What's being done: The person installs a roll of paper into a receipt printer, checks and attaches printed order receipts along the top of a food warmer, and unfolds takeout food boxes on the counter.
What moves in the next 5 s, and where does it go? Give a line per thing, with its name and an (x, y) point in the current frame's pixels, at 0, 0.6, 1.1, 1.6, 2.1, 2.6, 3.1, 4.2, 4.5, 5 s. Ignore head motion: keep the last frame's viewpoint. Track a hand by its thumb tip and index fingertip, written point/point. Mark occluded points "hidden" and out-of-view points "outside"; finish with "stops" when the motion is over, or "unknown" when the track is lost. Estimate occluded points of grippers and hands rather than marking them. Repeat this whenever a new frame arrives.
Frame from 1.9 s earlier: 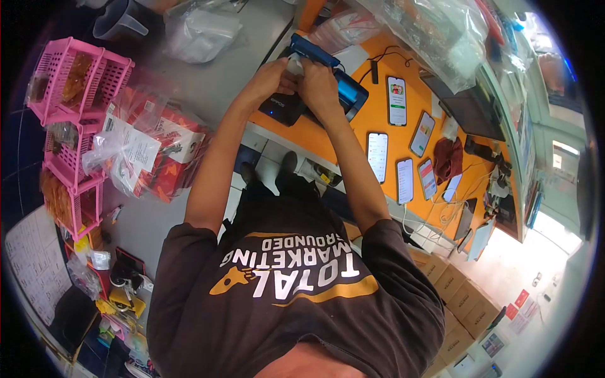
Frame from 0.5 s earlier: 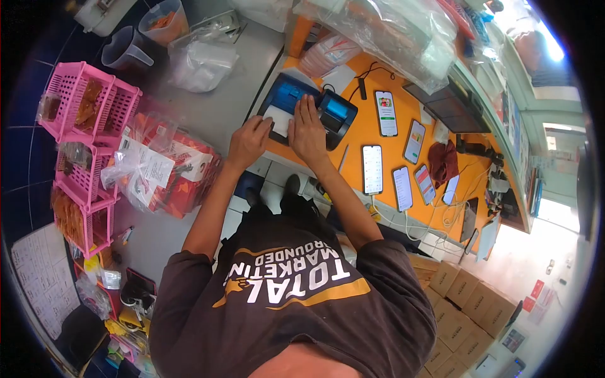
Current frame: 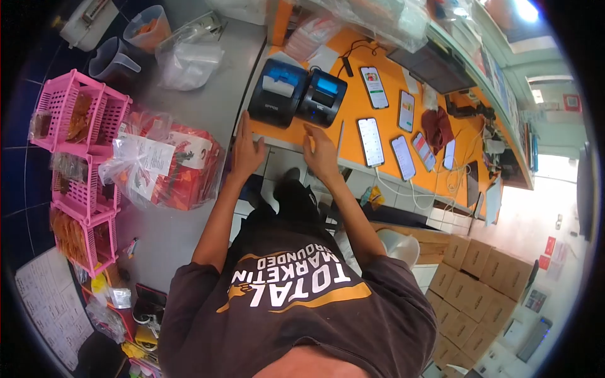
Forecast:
left hand: (260, 138)/(247, 111) (257, 167)/(252, 142) (227, 230)/(226, 225) (229, 229)/(228, 224) (275, 152)/(281, 123) (274, 143)/(278, 110) (276, 144)/(278, 111) (278, 147)/(278, 110) (279, 149)/(279, 115) (281, 145)/(278, 112)
right hand: (306, 137)/(310, 125) (295, 160)/(303, 144) (298, 167)/(304, 145) (298, 120)/(304, 105) (270, 94)/(271, 79) (272, 91)/(278, 79) (278, 93)/(284, 70) (274, 83)/(282, 72) (273, 94)/(284, 77) (267, 97)/(279, 71)

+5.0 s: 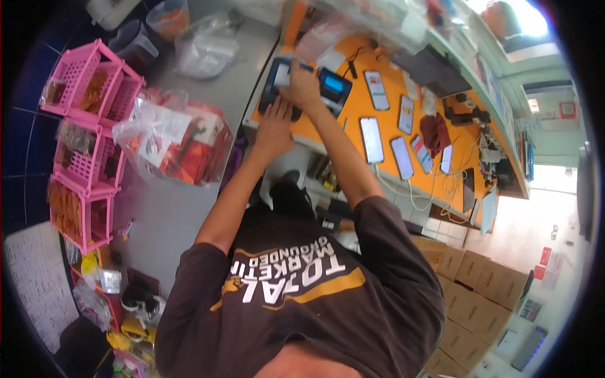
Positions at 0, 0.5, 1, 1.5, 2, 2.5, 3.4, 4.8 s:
blank white piece of receipt paper: (282, 77) (284, 77) (289, 79) (282, 77) (284, 95) (302, 111) (316, 166) (311, 168)
left hand: (289, 133)/(288, 102) (289, 130)/(291, 101) (284, 134)/(289, 103) (284, 135)/(288, 103) (288, 138)/(293, 107) (285, 136)/(292, 110) (316, 160)/(319, 161) (311, 162)/(313, 162)
right hand: (279, 87)/(292, 65) (287, 83)/(293, 64) (301, 118)/(299, 102) (283, 83)/(287, 71) (293, 103)/(291, 99) (309, 119)/(306, 114) (412, 79)/(416, 69) (416, 81)/(423, 71)

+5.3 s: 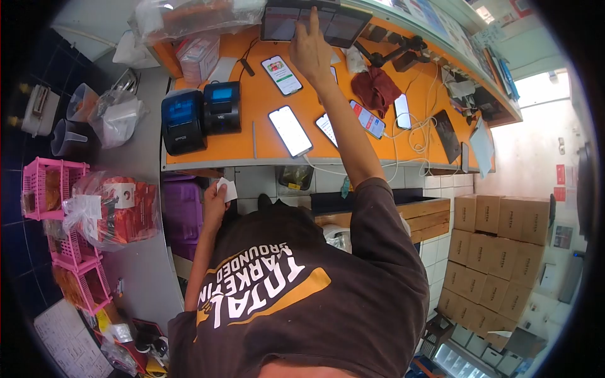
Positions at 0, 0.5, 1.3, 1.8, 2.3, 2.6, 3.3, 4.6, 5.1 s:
blank white piece of receipt paper: (227, 189) (228, 189) (230, 190) (222, 191) (206, 218) (199, 232) (209, 215) (153, 316) (155, 317)
left hand: (224, 184)/(228, 182) (224, 184)/(229, 183) (227, 183)/(232, 183) (216, 186)/(221, 184) (176, 221)/(183, 224) (191, 236)/(182, 228) (201, 187)/(200, 181) (177, 357)/(178, 362) (173, 354)/(176, 358)
right hand: (297, 40)/(300, 26) (305, 40)/(309, 25) (303, 39)/(305, 26) (210, 98)/(209, 90) (189, 182)/(190, 179) (198, 169)/(196, 166) (312, 47)/(319, 35) (164, 341)/(159, 337) (165, 334)/(167, 330)

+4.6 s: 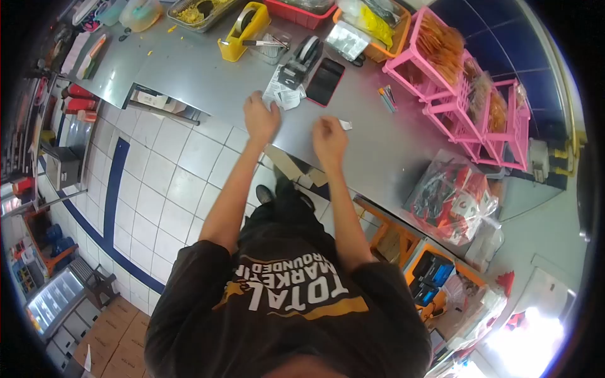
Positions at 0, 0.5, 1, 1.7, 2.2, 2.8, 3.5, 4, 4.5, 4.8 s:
bunch of printed order receipts: (283, 93) (288, 94) (332, 117) (218, 85) (44, 150) hidden hidden hidden hidden hidden
left hand: (271, 100)/(260, 91) (270, 87)/(258, 79) (273, 94)/(269, 86) (192, 97)/(196, 90) (48, 159)/(42, 156) unknown
right hand: (317, 121)/(323, 116) (300, 98)/(302, 104) (339, 120)/(341, 127) (231, 87)/(232, 84) (46, 143)/(47, 146) unknown

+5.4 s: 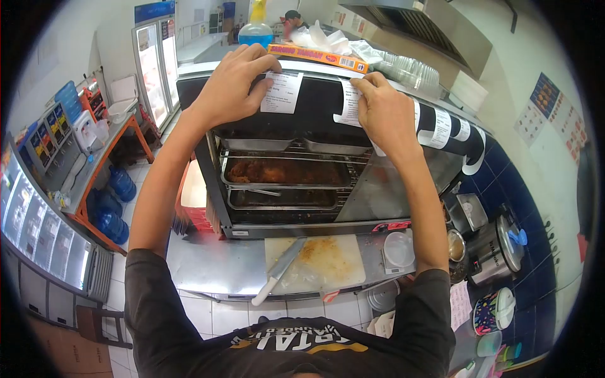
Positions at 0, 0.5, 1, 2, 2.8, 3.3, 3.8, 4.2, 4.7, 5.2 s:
bunch of printed order receipts: (379, 149) hidden hidden hidden hidden hidden (431, 152) (420, 156) (306, 145) (265, 152)
short receipt with dark header: (281, 93) (282, 94) (283, 96) (292, 92) (295, 79) (288, 75) (314, 70) (295, 82) stops
short printed receipt: (349, 103) (348, 102) (348, 104) (353, 104) (356, 100) (350, 97) (354, 93) (374, 100) (365, 97) (365, 97)
long curled printed receipt: (416, 115) (416, 115) (416, 115) (416, 115) (416, 115) (416, 115) (416, 115) (414, 116) (283, 100) (251, 105)
left hand: (266, 80)/(273, 69) (274, 82)/(270, 70) (275, 94)/(273, 70) (280, 95)/(288, 75) (280, 91)/(283, 67) (269, 90)/(272, 67) (299, 84)/(305, 58) (361, 100)/(370, 81) (222, 85)/(228, 66) (237, 87)/(251, 69)
right hand: (363, 96)/(357, 83) (362, 95)/(358, 83) (361, 94)/(358, 83) (361, 89)/(370, 81) (377, 97)/(373, 80) (365, 97)/(363, 81) (439, 124)/(441, 116) (429, 113)/(426, 117) (304, 85)/(306, 92) (267, 95)/(270, 102)

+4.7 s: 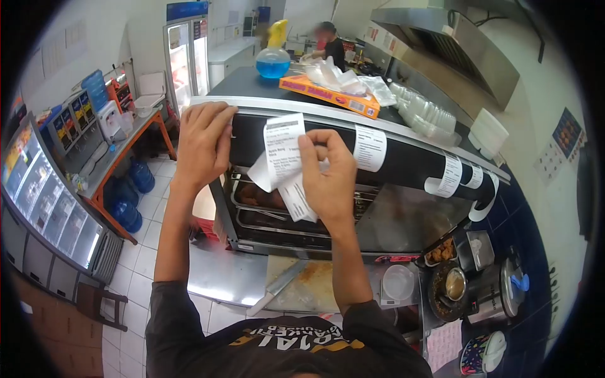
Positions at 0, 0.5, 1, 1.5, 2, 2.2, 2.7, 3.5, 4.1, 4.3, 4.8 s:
bunch of printed order receipts: (298, 198) (261, 198) hidden hidden hidden hidden hidden (467, 221) (478, 229) (471, 227) (474, 226)
short printed receipt: (370, 147) (370, 147) (361, 148) (302, 136) stops
long curled printed receipt: (283, 149) (254, 149) (262, 149) (258, 148) (252, 145) stops
medium curled printed receipt: (449, 176) (449, 176) (449, 176) (449, 176) (452, 180) (435, 179) (367, 171) (374, 171) stops
small printed receipt: (475, 177) (475, 177) (475, 177) (475, 177) (471, 177) (455, 173) (411, 159) stops
very long curled printed receipt: (490, 197) (490, 197) (490, 197) (490, 197) (490, 197) (490, 197) (490, 197) (465, 189) (477, 202) (454, 197) (446, 197)
left hand: (226, 127)/(233, 109) (239, 133)/(254, 116) (258, 127)/(262, 115) (250, 125)/(253, 106) (448, 181)/(463, 167) (433, 176)/(442, 160) (363, 151)/(381, 126) (477, 174)/(484, 170) (487, 183)/(481, 176) (459, 177)/(454, 166) (476, 211)/(463, 209)
right hand: (302, 139)/(305, 143) (267, 143)/(271, 148) (381, 148)/(382, 139) (357, 161)/(358, 137) (479, 180)/(477, 171) (462, 177)/(463, 164) (463, 176)/(466, 160) (475, 193)/(471, 189) (480, 201)/(476, 199) (479, 195)/(473, 194) (485, 201)/(486, 195)

